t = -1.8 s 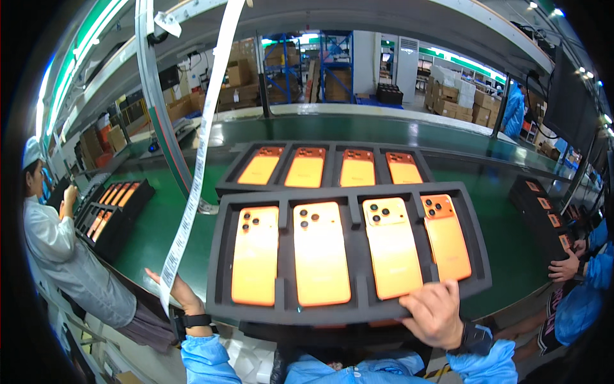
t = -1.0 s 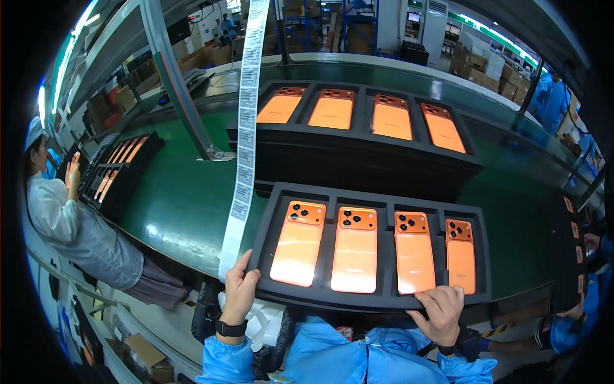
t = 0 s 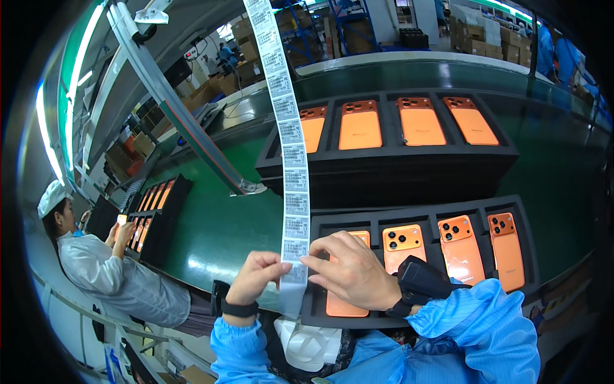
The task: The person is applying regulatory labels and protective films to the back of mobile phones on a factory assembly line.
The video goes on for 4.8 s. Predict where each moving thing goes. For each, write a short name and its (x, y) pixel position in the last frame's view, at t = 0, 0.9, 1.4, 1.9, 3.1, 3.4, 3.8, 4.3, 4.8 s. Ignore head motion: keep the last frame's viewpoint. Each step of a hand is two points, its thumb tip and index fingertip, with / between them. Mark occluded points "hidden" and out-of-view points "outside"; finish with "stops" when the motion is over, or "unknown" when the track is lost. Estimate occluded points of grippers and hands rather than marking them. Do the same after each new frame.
long white strip of labels: (295, 158) (248, 189) (258, 201) (286, 183) stops
small grey regulatory label: (295, 272) (284, 321) (345, 291) (355, 280) (358, 256) (358, 258) (356, 259) (357, 257) (353, 283)
small grey regulatory label: (296, 250) (280, 300) (290, 300) hidden hidden hidden hidden hidden hidden
small grey regulatory label: (296, 227) (276, 280) (288, 285) hidden hidden hidden hidden hidden hidden
small grey regulatory label: (296, 204) (268, 256) (284, 272) hidden hidden hidden hidden hidden hidden
clear protective film: hidden hidden hidden hidden (349, 275) (349, 275) (349, 275) (350, 274) (352, 238)
left hand: (287, 264)/(293, 268) (270, 307)/(288, 308) (286, 304)/(291, 316) (328, 316)/(339, 303) (319, 317)/(328, 310) (318, 316)/(329, 308) (319, 317)/(332, 309) (321, 318)/(328, 310) (339, 227)/(338, 223)
right hand: (314, 281)/(308, 262) (302, 321)/(296, 313) (360, 296)/(356, 287) (367, 273)/(370, 266) (367, 251)/(365, 251) (367, 253)/(365, 253) (365, 255)/(362, 254) (366, 254)/(364, 252) (358, 273)/(361, 270)

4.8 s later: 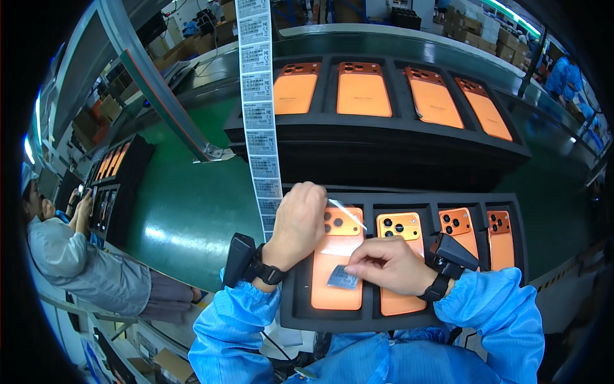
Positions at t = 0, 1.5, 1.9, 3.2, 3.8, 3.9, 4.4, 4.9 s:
long white strip of labels: (263, 158) (263, 158) (263, 158) (244, 117) (225, 137) (230, 137) (314, 149) (314, 149)
small grey regulatory label: hidden hidden hidden (263, 248) (263, 309) (266, 310) (372, 292) (414, 260)
small grey regulatory label: hidden hidden hidden (259, 226) (259, 294) (262, 292) (337, 298) hidden
small grey regulatory label: hidden hidden hidden hidden (251, 267) (255, 264) (335, 273) hidden
clear protective film: (341, 223) (336, 230) hidden hidden (341, 267) (341, 267) hidden hidden
right hand: (349, 267)/(352, 263) (339, 270)/(346, 266) (339, 269)/(346, 263) (294, 273)/(290, 258) (280, 325)/(272, 315) (283, 324)/(275, 316) (386, 295)/(382, 285) (428, 256)/(430, 247)

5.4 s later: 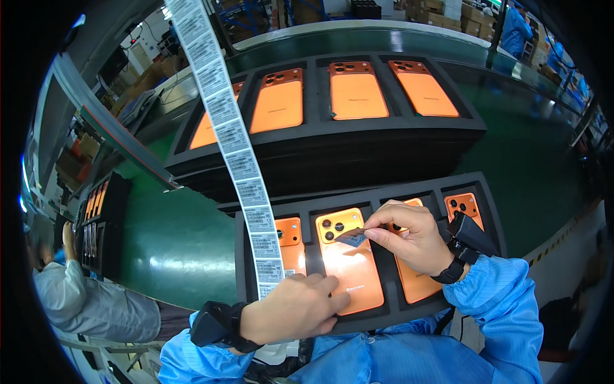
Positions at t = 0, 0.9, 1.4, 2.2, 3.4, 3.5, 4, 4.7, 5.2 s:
long white strip of labels: (243, 168) (243, 168) (243, 168) (243, 168) (243, 168) (243, 168) (243, 168) (191, 131) (164, 63)
small grey regulatory label: (351, 238) (349, 236) (352, 277) (348, 281) (344, 276) (347, 278) (347, 278) hidden hidden
clear protective film: (351, 270) (343, 272) (340, 231) (339, 232) (339, 231) (338, 231) (346, 269) stops
left hand: (328, 306)/(333, 297) (322, 318)/(330, 310) (323, 220)/(325, 214) (318, 214)/(316, 213) (318, 217)/(319, 214) (318, 221)/(320, 213) (243, 244)/(203, 206) (246, 278)/(265, 286) (246, 289)/(261, 289)
right hand: (369, 235)/(368, 229) (356, 231)/(350, 225) (360, 267)/(361, 262) (353, 275)/(356, 269) (355, 289)/(355, 268) (348, 282)/(344, 252) (342, 296)/(313, 256) (283, 312)/(264, 291) (270, 316)/(277, 311)

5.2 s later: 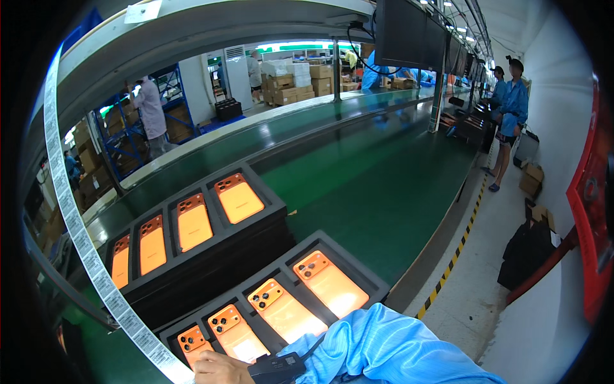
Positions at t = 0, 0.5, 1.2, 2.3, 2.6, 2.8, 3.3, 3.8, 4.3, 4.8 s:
long white strip of labels: (79, 235) (92, 292) (118, 277) stops
small grey regulatory label: hidden hidden (270, 325) (281, 313) (283, 309) (283, 313) (284, 308) (284, 306) (288, 298) (296, 319)
clear protective film: hidden hidden hidden (285, 320) (285, 320) (285, 320) (285, 320) (285, 320) (288, 318) (262, 299)
left hand: outside/(200, 383) outside (190, 375)/(157, 348) (294, 357)/(297, 336) (298, 357)/(295, 347) (301, 363)/(296, 357) (304, 362)/(295, 354) (301, 361)/(294, 354) (298, 371)/(297, 360) (253, 296)/(250, 293)
right hand: outside outside (284, 322)/(271, 311) (289, 305)/(288, 300) (290, 300)/(289, 298) (289, 304)/(287, 301) (289, 299)/(288, 296) (289, 297)/(288, 294) (292, 292)/(286, 290) (293, 311)/(292, 308)

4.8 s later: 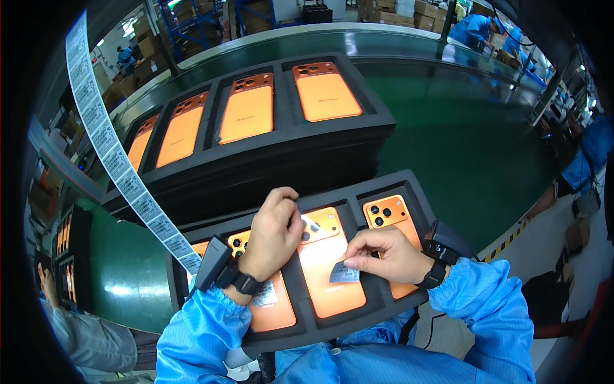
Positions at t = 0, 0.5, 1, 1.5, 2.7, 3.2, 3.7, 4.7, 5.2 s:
long white strip of labels: (117, 168) (117, 168) (117, 168) (117, 168) (117, 168) (117, 168) (131, 165) (118, 174) (118, 174)
small grey regulatory label: (344, 273) (332, 277) stops
small grey regulatory label: hidden hidden hidden hidden hidden (198, 279) (209, 296) (322, 290) (441, 239)
clear protective film: (312, 230) (310, 227) (310, 227) (310, 227) (315, 232) (327, 272) (327, 272) (327, 272) hidden
left hand: (302, 221)/(300, 217) (293, 211)/(293, 209) (292, 212)/(292, 210) (293, 212)/(292, 211) (299, 212)/(297, 211) (180, 255)/(149, 223) (187, 282)/(208, 284) (189, 283)/(146, 241) (394, 276)/(401, 267)
right hand: (346, 263)/(346, 258) (333, 270)/(338, 265) (334, 270)/(338, 265) (333, 270)/(337, 265) (320, 261)/(302, 209) (311, 303)/(298, 289) (214, 300)/(200, 281) (340, 293)/(331, 284) (447, 235)/(452, 228)

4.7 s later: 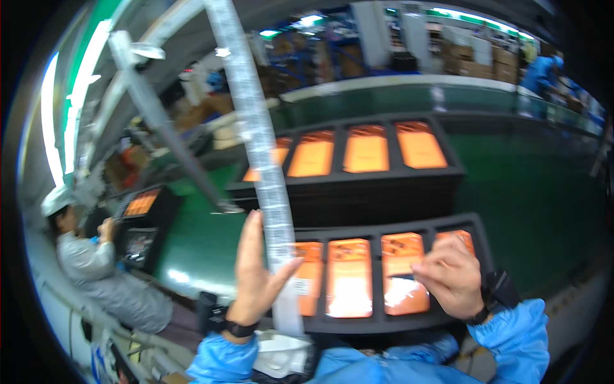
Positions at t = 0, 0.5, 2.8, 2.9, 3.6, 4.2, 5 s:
small grey regulatory label: (403, 276) (490, 262) (460, 282) stops
clear protective film: hidden (459, 277) (457, 250) (453, 244) hidden hidden (452, 241)
left hand: (299, 260)/(277, 220) (450, 298)/(457, 291) (448, 247)/(450, 241) (442, 235)/(443, 229) unknown
right hand: (415, 281)/(413, 266) (495, 260)/(499, 254) (465, 276)/(469, 273) (462, 277)/(466, 273) stops

